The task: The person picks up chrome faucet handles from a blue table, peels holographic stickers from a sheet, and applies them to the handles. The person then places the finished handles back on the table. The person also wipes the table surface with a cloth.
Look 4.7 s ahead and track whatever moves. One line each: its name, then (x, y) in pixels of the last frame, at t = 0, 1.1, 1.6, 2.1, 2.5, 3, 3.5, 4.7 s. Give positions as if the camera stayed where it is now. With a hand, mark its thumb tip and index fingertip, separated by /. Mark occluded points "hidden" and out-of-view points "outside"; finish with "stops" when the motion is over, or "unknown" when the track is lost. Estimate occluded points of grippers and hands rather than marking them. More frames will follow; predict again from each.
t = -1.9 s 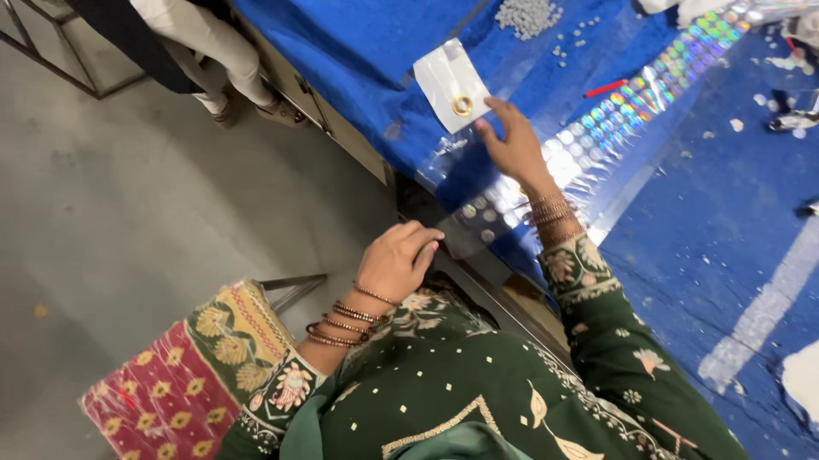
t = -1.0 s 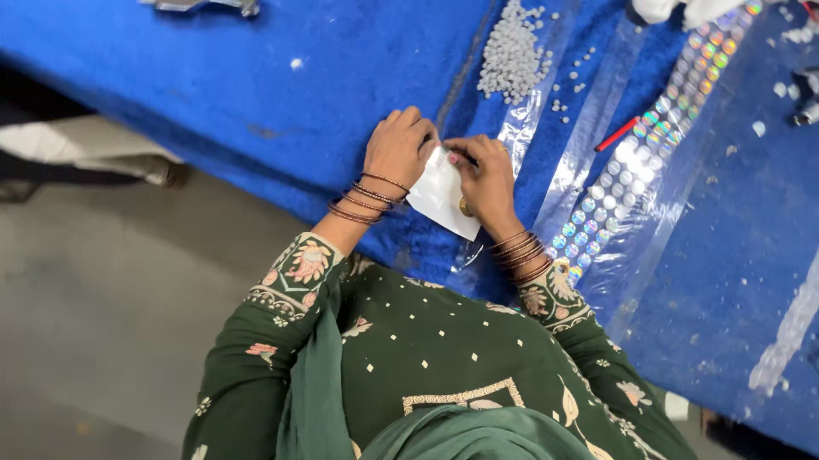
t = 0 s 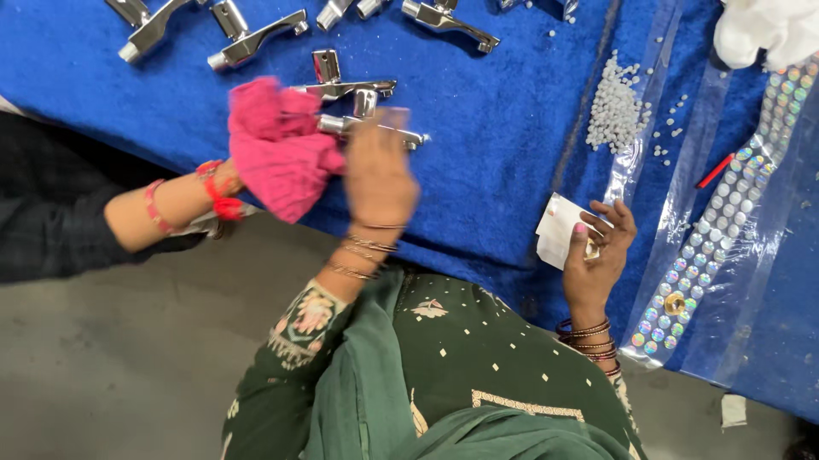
chrome faucet: (369, 128) (489, 208) (503, 222) (506, 213) (559, 227) (562, 225) (546, 191) (546, 191)
white sticker backing sheet: (567, 234) (588, 250) (588, 250) (588, 250) (588, 250) (588, 250) (587, 261) (560, 251)
left hand: (394, 151)/(399, 113) (478, 257)/(480, 240) (483, 272)/(480, 258) (488, 262)/(488, 238) (503, 276)/(550, 256) (506, 286)/(562, 272) (538, 278)/(564, 280) (657, 353)/(655, 346)
right hand: (578, 225)/(616, 202) (523, 229)/(509, 229) (525, 224)/(517, 224) (492, 235)/(553, 199) (594, 219)/(543, 189) (590, 219)/(542, 189) (596, 268)/(632, 244) (677, 381)/(715, 374)

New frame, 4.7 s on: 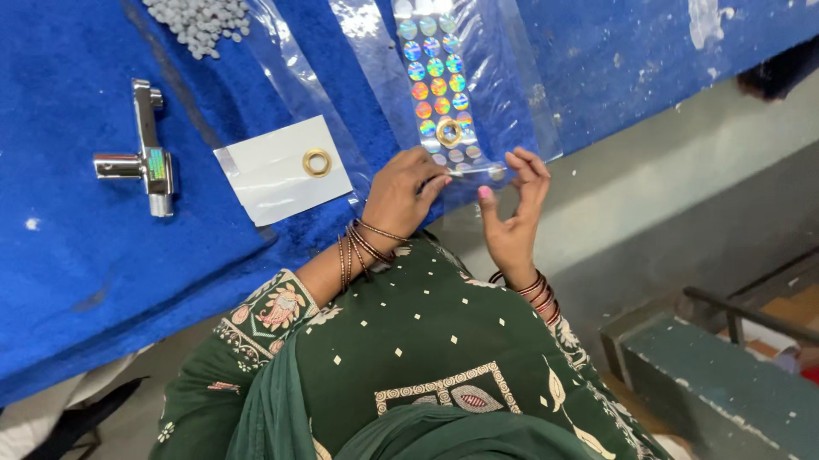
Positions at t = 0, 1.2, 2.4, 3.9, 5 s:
chrome faucet: (150, 156) (126, 151) (176, 216) (143, 173) (148, 162)
left hand: (448, 181)/(446, 174) (185, 242)/(194, 247) (164, 241)/(142, 222) (152, 192)/(107, 155) (157, 179)/(123, 156)
right hand: (481, 190)/(503, 160) (127, 180)/(66, 118) (200, 206)/(196, 151) (146, 180)/(143, 170) (153, 175)/(150, 116)

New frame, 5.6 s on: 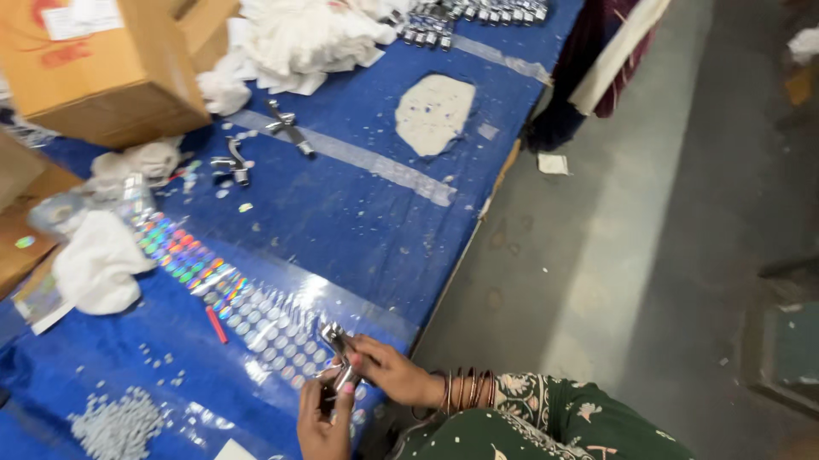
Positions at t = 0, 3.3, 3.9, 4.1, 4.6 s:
left hand: (343, 386)/(336, 371) outside outside outside outside
right hand: (350, 358)/(334, 348) outside (155, 440)/(156, 427) (151, 434)/(146, 432) outside

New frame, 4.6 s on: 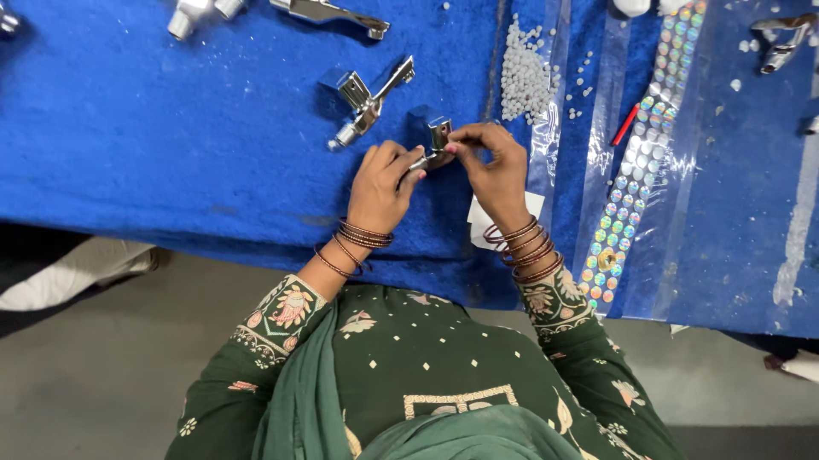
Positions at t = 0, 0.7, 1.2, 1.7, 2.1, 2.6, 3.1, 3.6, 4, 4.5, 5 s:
chrome faucet: (435, 153) (431, 149) (444, 141) (442, 128) stops
chrome faucet: (369, 106) (369, 106) (369, 106) (395, 95) (394, 98) (424, 78) (416, 72) (417, 74) (413, 80) stops
chrome faucet: hidden hidden (219, 112) (219, 112) (219, 112) (219, 112) (219, 112) (219, 112) (252, 116) (302, 173) (392, 194)
left hand: (422, 172)/(421, 149) (421, 177)/(424, 153) (401, 162)/(404, 145) (394, 113)/(386, 67) (393, 74)/(390, 59) (416, 66)/(414, 44) (417, 81)/(413, 57) (410, 80)/(413, 53) (234, 74)/(222, 43) (293, 164)/(276, 129) (388, 218)/(373, 159)
right hand: (452, 144)/(455, 133) (454, 141)/(463, 141) (494, 125)/(504, 118) (529, 128)/(538, 128) (533, 129)/(542, 132) (549, 100)/(550, 92) (428, 76)/(435, 68) (405, 67)/(428, 60) (567, 100)/(584, 101) (591, 111)/(594, 115) (448, 180)/(450, 171)

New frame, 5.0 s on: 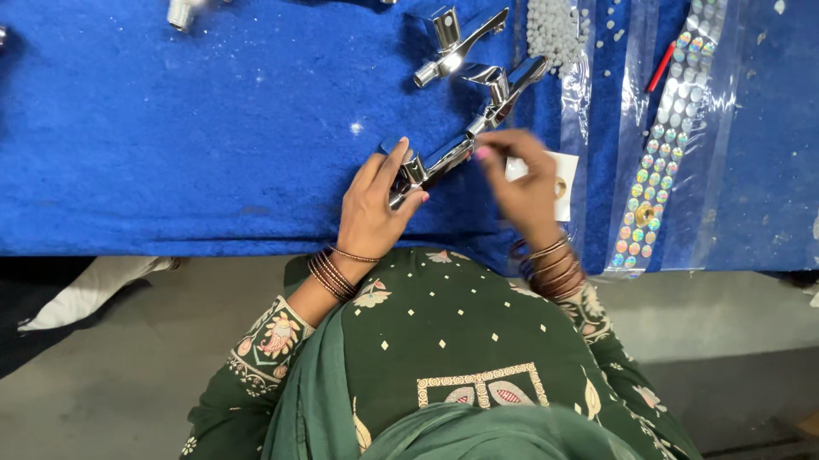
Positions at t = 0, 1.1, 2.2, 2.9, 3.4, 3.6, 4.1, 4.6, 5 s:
chrome faucet: (426, 172) (420, 173) (463, 177) (444, 207) (438, 201) (428, 191) (427, 181) (440, 170) (433, 180)
white sticker backing sheet: (546, 184) (546, 184) (546, 184) (546, 184) (546, 184) (546, 184) (527, 184) stops
left hand: (424, 198)/(405, 139) (409, 195)/(392, 142) (439, 229)/(474, 202) (431, 251)/(428, 227) (423, 241)/(420, 213) (410, 233)/(399, 204) (429, 210)/(388, 201) (436, 184)/(421, 187) (412, 165)/(400, 168)
right hand: (482, 151)/(484, 141) (411, 176)/(424, 144) (502, 163)/(482, 165) (499, 152)/(468, 142) (433, 208)/(434, 173) (441, 218)/(442, 180) (506, 164)/(515, 140) (500, 169)/(502, 152) (505, 168)/(533, 144)

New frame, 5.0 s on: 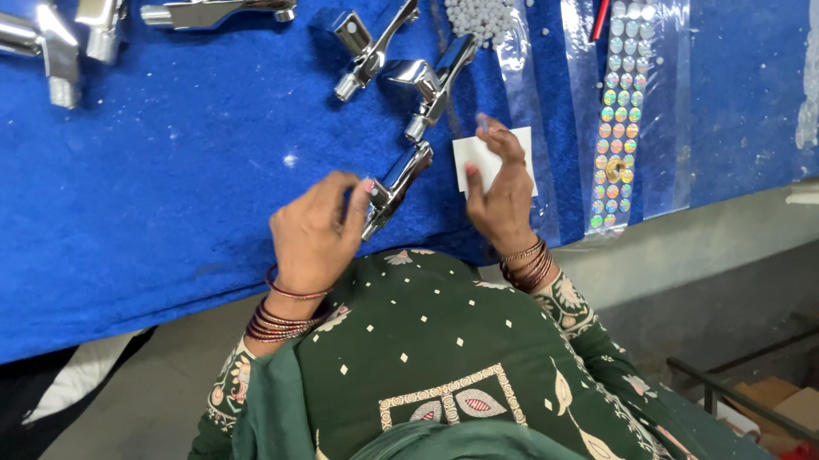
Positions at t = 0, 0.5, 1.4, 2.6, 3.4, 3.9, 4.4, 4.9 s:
chrome faucet: (393, 192) (384, 238) (315, 182) (309, 190) (317, 180) (394, 223) (542, 108) (534, 110)
left hand: (367, 183)/(356, 188) (352, 243)/(344, 211) (294, 221)/(279, 202) (294, 221)/(278, 208) (297, 228)/(269, 201) (353, 223)/(358, 203) (409, 197)/(419, 181) (579, 235)/(595, 213)
right hand: (466, 158)/(488, 128) (381, 227)/(353, 161) (322, 189)/(326, 186) (309, 194)/(311, 176) (317, 196)/(292, 197) (404, 212)/(370, 179) (512, 120)/(534, 88) (613, 240)/(639, 230)

